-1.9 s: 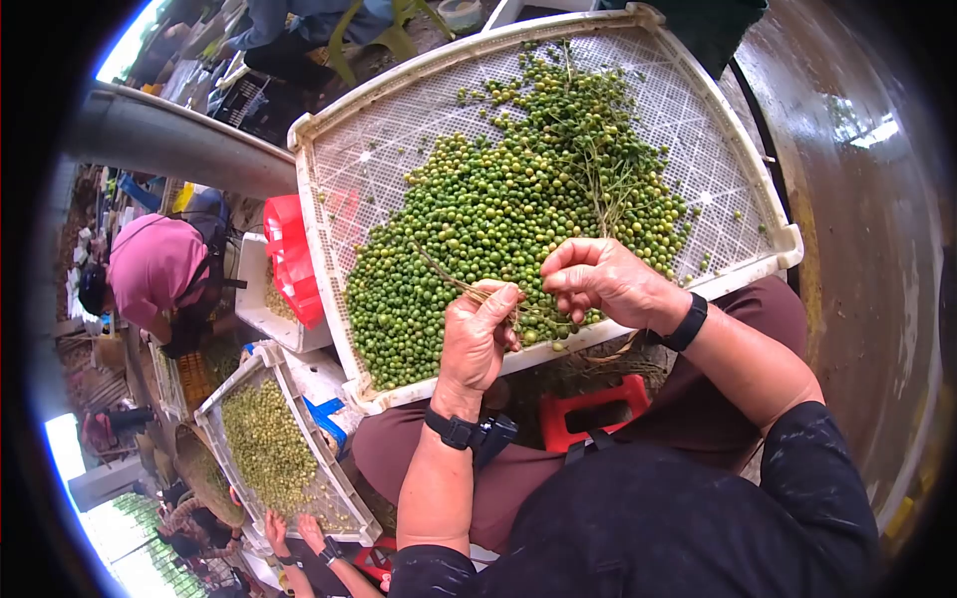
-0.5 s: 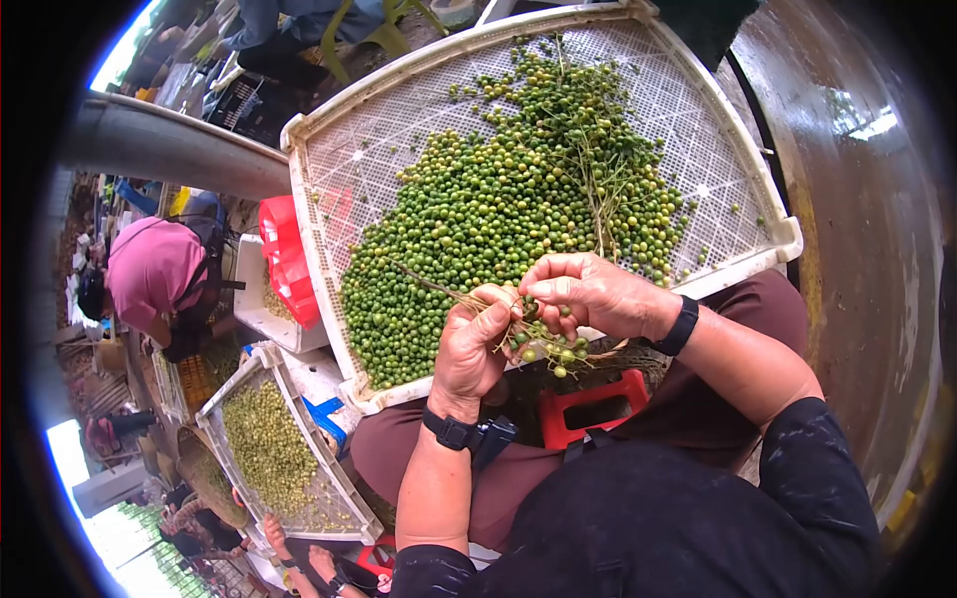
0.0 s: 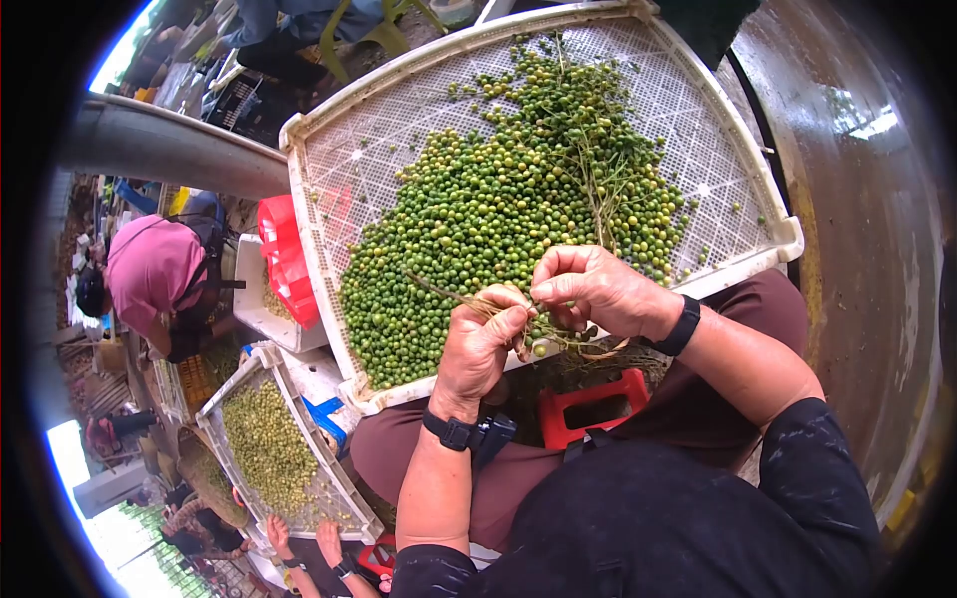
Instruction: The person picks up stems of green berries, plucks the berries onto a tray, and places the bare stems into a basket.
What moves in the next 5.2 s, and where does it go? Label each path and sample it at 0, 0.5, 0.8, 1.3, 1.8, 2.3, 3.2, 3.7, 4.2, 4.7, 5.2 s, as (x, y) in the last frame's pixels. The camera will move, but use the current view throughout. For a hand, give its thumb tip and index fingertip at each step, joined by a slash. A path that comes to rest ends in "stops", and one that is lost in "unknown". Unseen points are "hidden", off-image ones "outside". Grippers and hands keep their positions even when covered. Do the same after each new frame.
bunch of stems with green berries: (511, 317) (518, 318) (516, 321) (517, 319) (482, 307) (470, 291) (481, 298) (495, 307) (466, 301) (497, 308) (491, 302)
left hand: (517, 309)/(525, 311) (532, 312)/(536, 312) (534, 317)/(539, 316) (528, 313)/(532, 315) (481, 297)/(496, 293) (453, 274)/(474, 278) (463, 277)/(485, 284) (479, 288)/(496, 293) (450, 276)/(474, 288) (511, 292)/(521, 286) (515, 291)/(522, 289)
right hand: (541, 288)/(543, 294) (536, 290)/(540, 298) (537, 289)/(543, 301) (559, 252)/(560, 270) (597, 196)/(551, 239) (595, 198)/(546, 233) (552, 276)/(549, 286) (543, 303)/(533, 309) (580, 236)/(549, 247) (596, 200)/(532, 250) (592, 201)/(530, 250)

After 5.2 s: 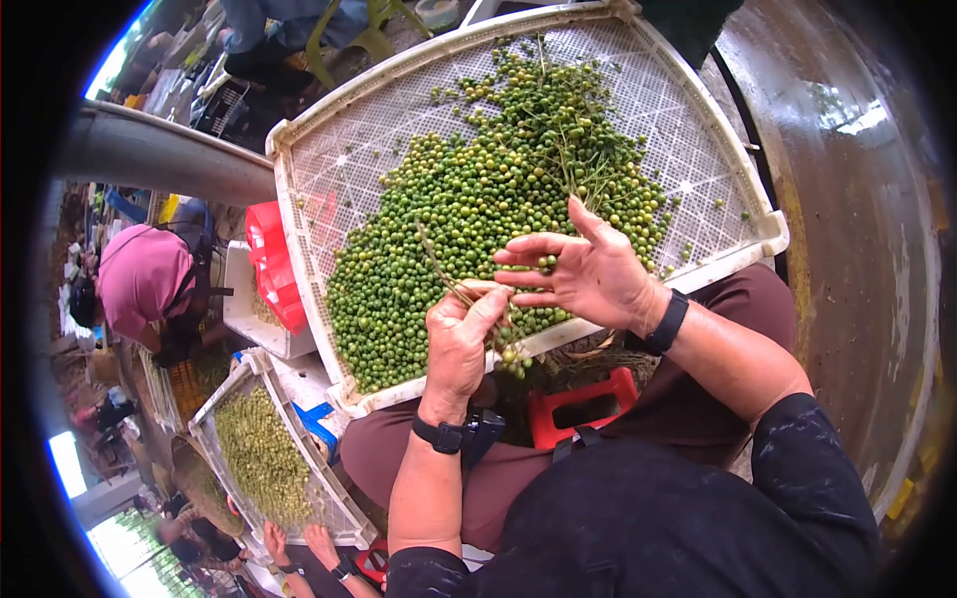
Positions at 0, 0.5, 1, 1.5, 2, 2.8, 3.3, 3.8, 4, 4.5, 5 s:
left hand: (496, 291)/(504, 289) (481, 278)/(487, 282) (505, 295)/(510, 287) (476, 281)/(481, 276) (482, 287)/(491, 283) (500, 291)/(503, 287) (501, 293)/(500, 286) (507, 297)/(506, 288) (513, 294)/(510, 283) (490, 292)/(489, 285) (485, 289)/(482, 279)
right hand: (571, 199)/(511, 250) (516, 333)/(512, 313) (524, 310)/(532, 308) (514, 305)/(518, 305) (513, 309)/(512, 296) (518, 308)/(517, 300) (515, 304)/(521, 298) (521, 308)/(535, 306) (527, 305)/(537, 305) (522, 307)/(516, 289) (524, 277)/(538, 280)

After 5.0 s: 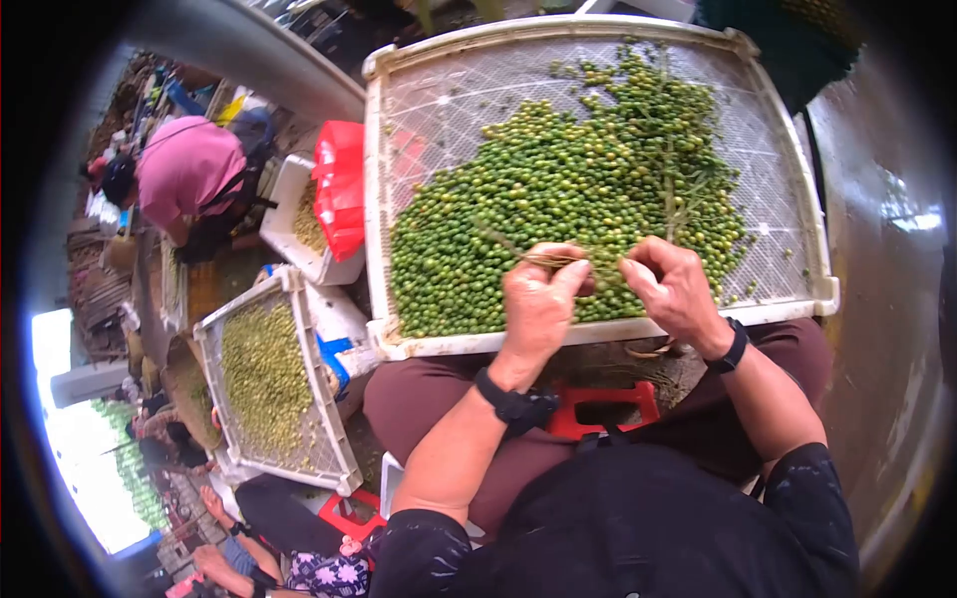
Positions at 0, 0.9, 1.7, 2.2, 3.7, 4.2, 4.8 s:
bunch of stems with green berries: (550, 260) (552, 257) (547, 256) (563, 264) (554, 267) (524, 257) (577, 277)
left hand: (582, 263)/(581, 253) (572, 258)/(568, 243) (571, 256)/(571, 243) (594, 271)/(594, 255) (588, 260)/(591, 263) (563, 248)/(565, 242) (621, 294)/(624, 284)
right hand: (624, 263)/(633, 270) (606, 316)/(606, 323) (613, 271)/(613, 280) (610, 284)/(618, 291) (605, 284)/(606, 297) (644, 248)/(622, 246) (679, 215)/(621, 242)

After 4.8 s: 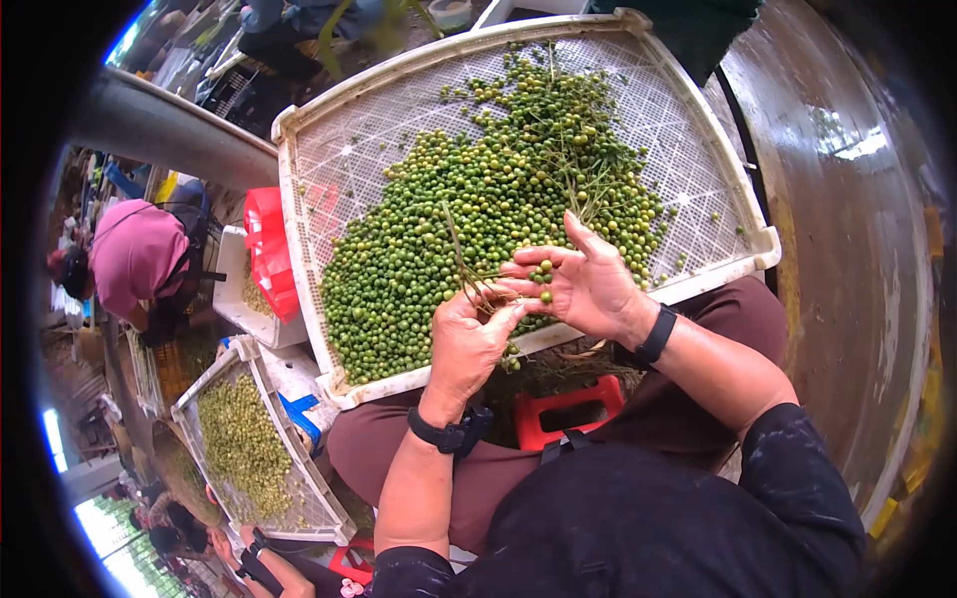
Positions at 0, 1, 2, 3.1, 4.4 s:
bunch of stems with green berries: (478, 299) (470, 280) (426, 282) (379, 275) (462, 275)
left hand: (526, 305)/(527, 295) (511, 279)/(511, 274) (461, 269)/(461, 277) (419, 261)/(420, 271) (489, 282)/(483, 297)
right hand: (573, 212)/(519, 254) (533, 256)/(525, 246) (522, 310)/(528, 310) (476, 180)/(483, 190) (509, 438)/(504, 428)

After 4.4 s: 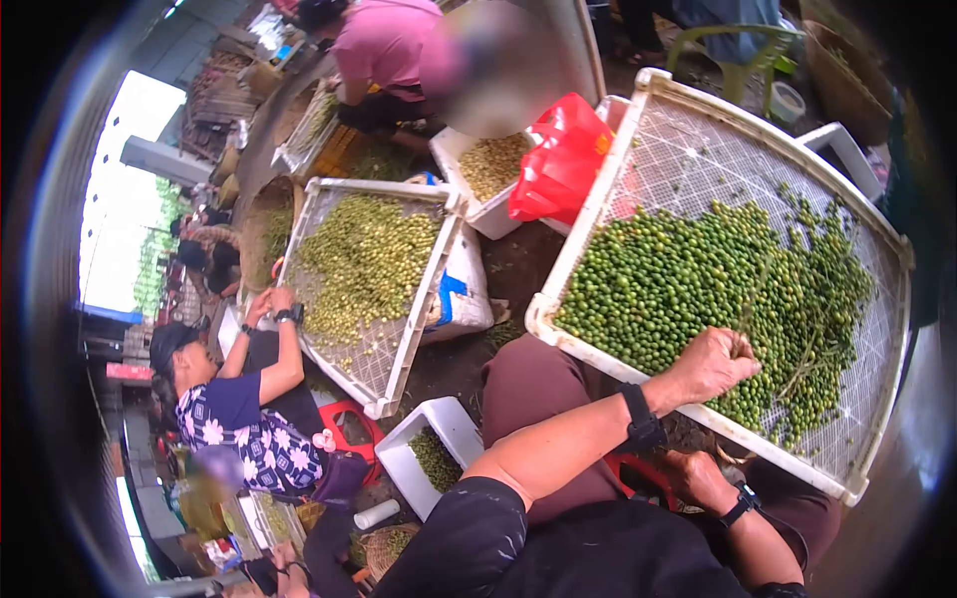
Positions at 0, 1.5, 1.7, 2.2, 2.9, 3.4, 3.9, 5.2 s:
bunch of stems with green berries: (743, 344) (737, 347) (740, 353) (744, 361) (717, 306) (744, 334) (727, 325) (735, 325)
left hand: (755, 366)/(742, 371) (726, 375)/(716, 367) (716, 376)/(714, 373) (730, 389)/(721, 377) (745, 317)/(747, 324) (760, 365)/(762, 349) (745, 359)/(746, 354) (751, 339)/(752, 335)
right hand: (654, 476)/(654, 465) (673, 467)/(679, 463) (673, 468)/(679, 464) (671, 467)/(678, 463) (674, 489)/(674, 481) (785, 382)/(775, 363) (788, 375)/(778, 371) (784, 383)/(780, 378)

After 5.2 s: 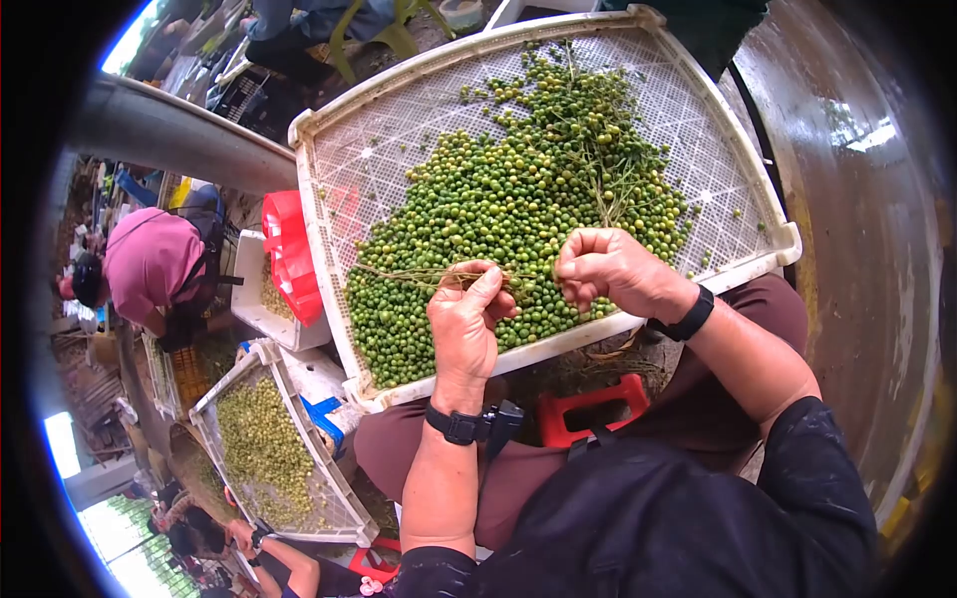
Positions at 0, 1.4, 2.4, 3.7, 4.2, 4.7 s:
bunch of stems with green berries: (461, 277) (467, 276) (486, 270) (469, 273) (476, 274) (459, 278)
left hand: (489, 270)/(488, 264) (490, 269)/(493, 268) (517, 274)/(516, 266) (498, 273)/(497, 263) (508, 275)/(505, 263) (505, 282)/(505, 262)
right hand: (564, 268)/(560, 267) (551, 270)/(558, 277) (547, 275)/(547, 290) (561, 270)/(546, 271) (546, 283)/(545, 292) (568, 270)/(561, 271)

